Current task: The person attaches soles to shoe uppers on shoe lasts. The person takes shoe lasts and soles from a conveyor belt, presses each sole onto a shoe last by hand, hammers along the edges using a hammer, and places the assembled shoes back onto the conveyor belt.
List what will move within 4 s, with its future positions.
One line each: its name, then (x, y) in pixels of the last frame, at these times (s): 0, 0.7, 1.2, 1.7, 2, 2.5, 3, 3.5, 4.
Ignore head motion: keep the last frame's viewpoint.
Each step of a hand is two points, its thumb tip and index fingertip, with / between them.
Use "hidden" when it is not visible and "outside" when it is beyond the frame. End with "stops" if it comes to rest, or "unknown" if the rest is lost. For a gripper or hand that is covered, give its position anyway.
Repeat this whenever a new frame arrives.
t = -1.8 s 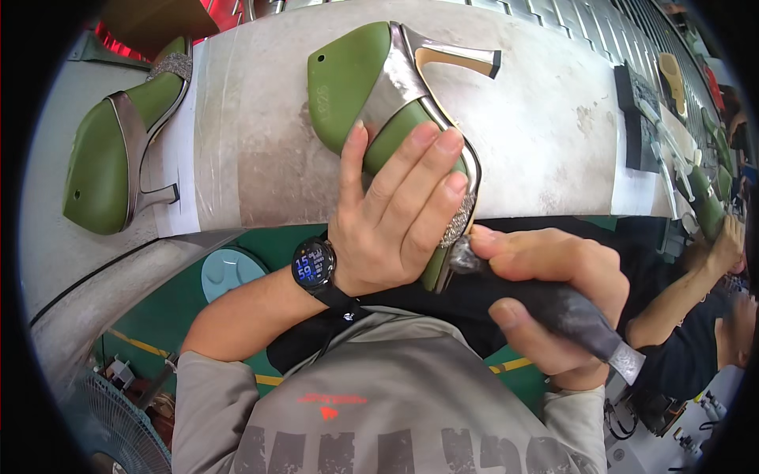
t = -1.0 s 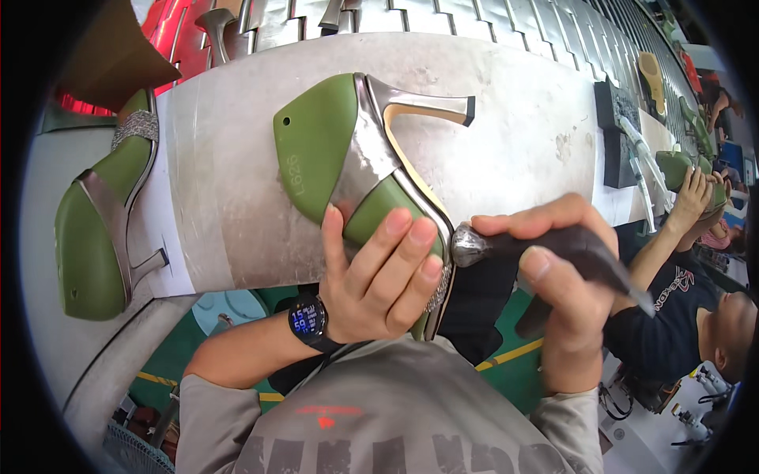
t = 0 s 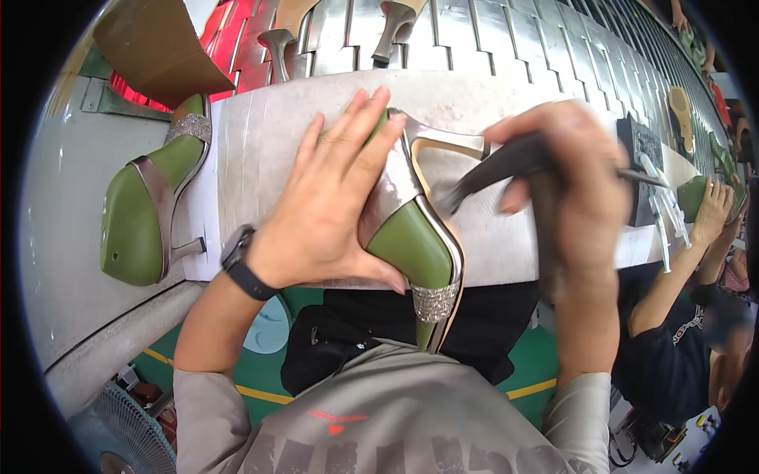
green shoe last with silver high-heeled sandal: (403, 213) (400, 206) (396, 213) (394, 178) (511, 70) (533, 10) (554, 18) stops
dark cobbler's hammer: (536, 164) (521, 169) (511, 146) (538, 171) (561, 170) stops
tan sole with silver high heel: (396, 26) (396, 26) (396, 26) (396, 26) (407, 11) outside (490, 34) (486, 35) (497, 51)
left hand: (399, 268)/(406, 116) (408, 279)/(407, 111) (403, 279)/(401, 115) (403, 272)/(466, 224) (522, 22)/(532, 41) (410, 53)/(391, 39) (464, 15)/outside outside (354, 60)/outside
right hand: (571, 99)/(521, 114) (537, 98)/(501, 125) (503, 72)/(475, 107) (562, 207)/(551, 168) (488, 236)/(558, 164) (536, 16)/(550, 16) (472, 80)/(472, 72) (470, 91)/(472, 75) (490, 53)/(478, 50)

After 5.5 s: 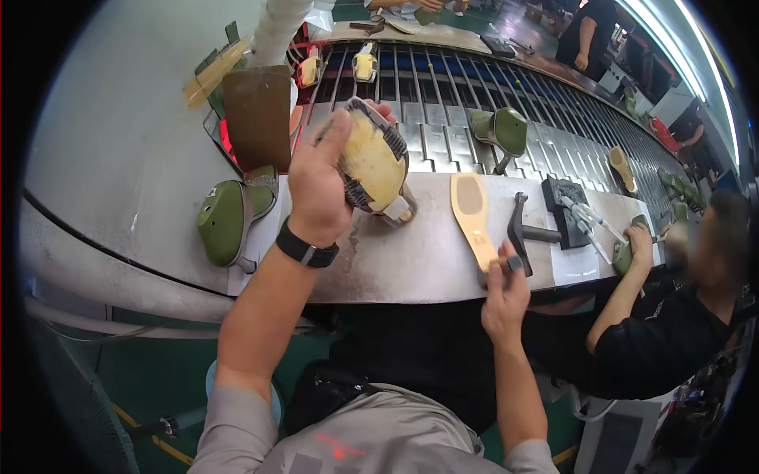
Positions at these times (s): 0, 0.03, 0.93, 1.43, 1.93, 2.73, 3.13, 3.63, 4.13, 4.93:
green shoe last with silver sandal upper: (372, 160) (374, 165) (437, 229) (407, 241) (414, 244) (433, 246) (449, 251) (424, 231) (368, 249) (398, 222)
tan sole with silver high heel: (477, 225) (479, 235) (457, 301) (436, 279) (434, 288) (472, 249) (487, 238) (430, 275) (353, 293) (379, 268)
left hand: (338, 106)/(373, 101) (338, 106)/(376, 103) (446, 204)/(480, 183) (450, 315)/(478, 211) (454, 271)/(477, 215) (452, 145)/(505, 165) (480, 174)/(507, 156) (405, 246)/(422, 220) (362, 251)/(340, 232) (361, 269)/(375, 243)
right hand: (492, 263)/(501, 250) (496, 278)/(503, 264) (448, 314)/(419, 306) (439, 314)/(416, 307) (445, 318)/(419, 301) (496, 249)/(459, 244) (513, 232)/(474, 235) (458, 305)/(451, 309) (375, 323)/(404, 337) (416, 273)/(425, 268)

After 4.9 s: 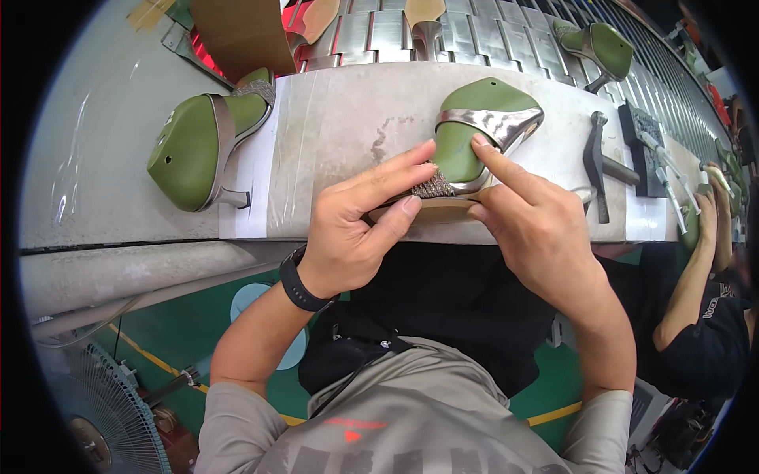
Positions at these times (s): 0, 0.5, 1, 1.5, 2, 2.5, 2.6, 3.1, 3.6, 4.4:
green shoe last with silver sandal upper: (474, 136) (478, 131) (465, 160) (428, 140) (453, 192) (439, 174) (436, 173) (419, 178) (457, 182) (454, 183)
tan sole with silver high heel: (445, 207) (463, 210) (453, 208) (463, 143) (493, 203) (473, 186) (469, 184) (449, 189) (495, 191) (495, 188)
left hand: (410, 201)/(432, 164) (434, 198)/(447, 179) (490, 136)/(492, 102) (460, 49)/(468, 28) (495, 122)/(508, 112) (429, 50)/(496, 111) (428, 51)/(496, 111) (457, 73)/(479, 96) (501, 52)/(517, 90) (512, 78)/(506, 96)
right hand: (485, 209)/(501, 205) (490, 212)/(505, 202) (502, 204)/(520, 189) (558, 198)/(594, 166) (508, 192)/(520, 123) (498, 190)/(486, 135) (486, 184)/(484, 137) (482, 137)/(472, 102) (518, 109)/(534, 127) (503, 159)/(538, 163)

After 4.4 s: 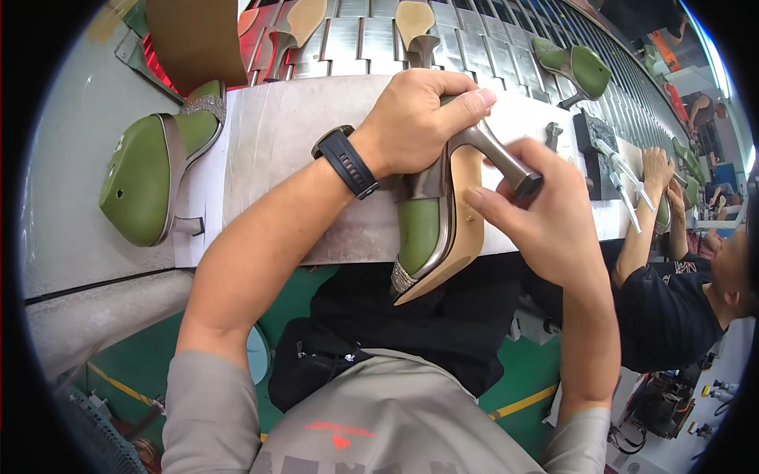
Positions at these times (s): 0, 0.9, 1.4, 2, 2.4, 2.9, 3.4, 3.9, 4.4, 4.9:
green shoe last with silver sandal upper: (423, 201) (428, 204) (433, 214) (432, 196) (407, 192) (404, 212) (426, 182) (429, 181) (428, 182) (442, 187)
tan sole with silver high heel: (466, 207) (475, 206) (479, 212) (469, 208) (414, 225) (406, 251) (426, 224) (426, 239) (431, 245) (443, 229)
left hand: (489, 97)/(478, 113) (483, 80)/(487, 113) (506, 90)/(489, 112) (487, 135)/(481, 93) (375, 251)/(359, 169) (398, 276)/(392, 212) (404, 255)/(426, 177) (397, 255)/(441, 189) (399, 252)/(439, 190) (445, 239)/(432, 172)
right hand: (476, 180)/(510, 183) (456, 171)/(472, 169) (454, 171)/(464, 161) (450, 154)/(459, 125) (430, 246)/(448, 171) (402, 262)/(422, 192) (442, 221)/(447, 161) (439, 230)/(443, 164) (444, 226)/(445, 169) (470, 216)/(491, 177)

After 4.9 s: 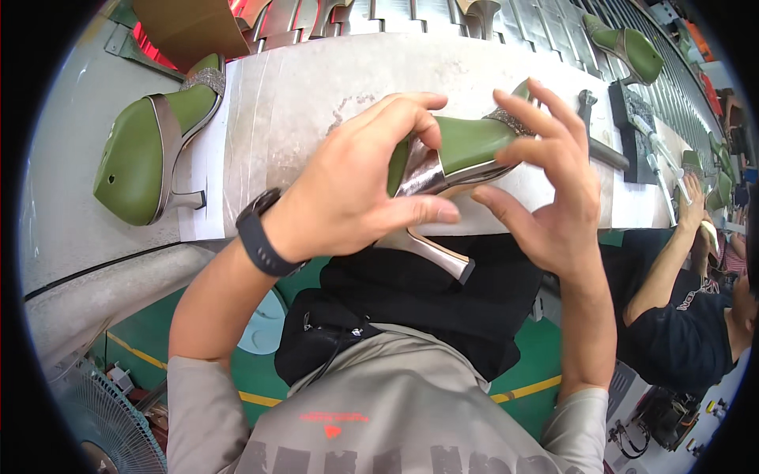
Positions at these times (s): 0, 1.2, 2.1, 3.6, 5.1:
dark cobbler's hammer: (594, 140) (613, 168) (602, 155) (536, 257) (485, 279)
green shoe last with silver sandal upper: (445, 152) (481, 138) (475, 146) (477, 149) (464, 160)
tan sole with silver high heel: (445, 201) (476, 216) (438, 240) (433, 239) (436, 205)
left hand: (447, 213)/(432, 135) (506, 157)/(497, 92) (496, 165)/(483, 111) (493, 125)/(484, 117) (469, 113)/(450, 124)
right hand: (480, 187)/(503, 141) (606, 149)/(578, 123) (555, 148)/(547, 131) (487, 228)/(521, 181) (450, 237)/(472, 195)

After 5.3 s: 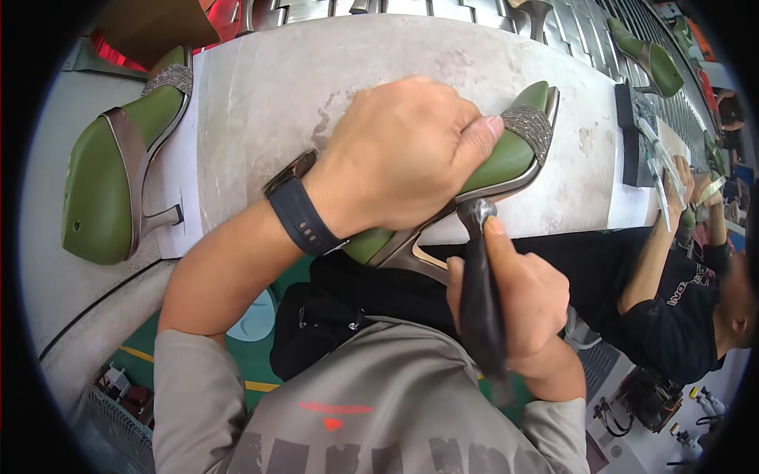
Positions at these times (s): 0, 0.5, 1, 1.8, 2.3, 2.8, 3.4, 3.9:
dark cobbler's hammer: (483, 299) (608, 243) (618, 128) (702, 353) (654, 401) (515, 374) (594, 265) (573, 133)
green shoe last with silver sandal upper: (474, 168) (483, 158) (492, 161) (592, 168) (477, 228) (419, 152) (417, 155) (415, 167)
tan sole with silver high heel: (433, 225) (434, 251) (458, 250) (651, 201) (546, 192) (469, 146) (470, 154) (465, 151)
left hand: (487, 122)/(460, 131) (522, 170)/(494, 105) (499, 188)/(513, 91) (622, 215)/(708, 139) (551, 301)/(611, 313) (475, 249)/(470, 197) (464, 244)/(478, 224) (468, 258)/(478, 244)
right hand: (461, 253)/(494, 214) (614, 240)/(601, 189) (617, 96)/(582, 97) (688, 386)/(697, 286) (606, 434)/(641, 366) (479, 372)/(502, 329) (573, 267)/(552, 239) (543, 110)/(515, 150)

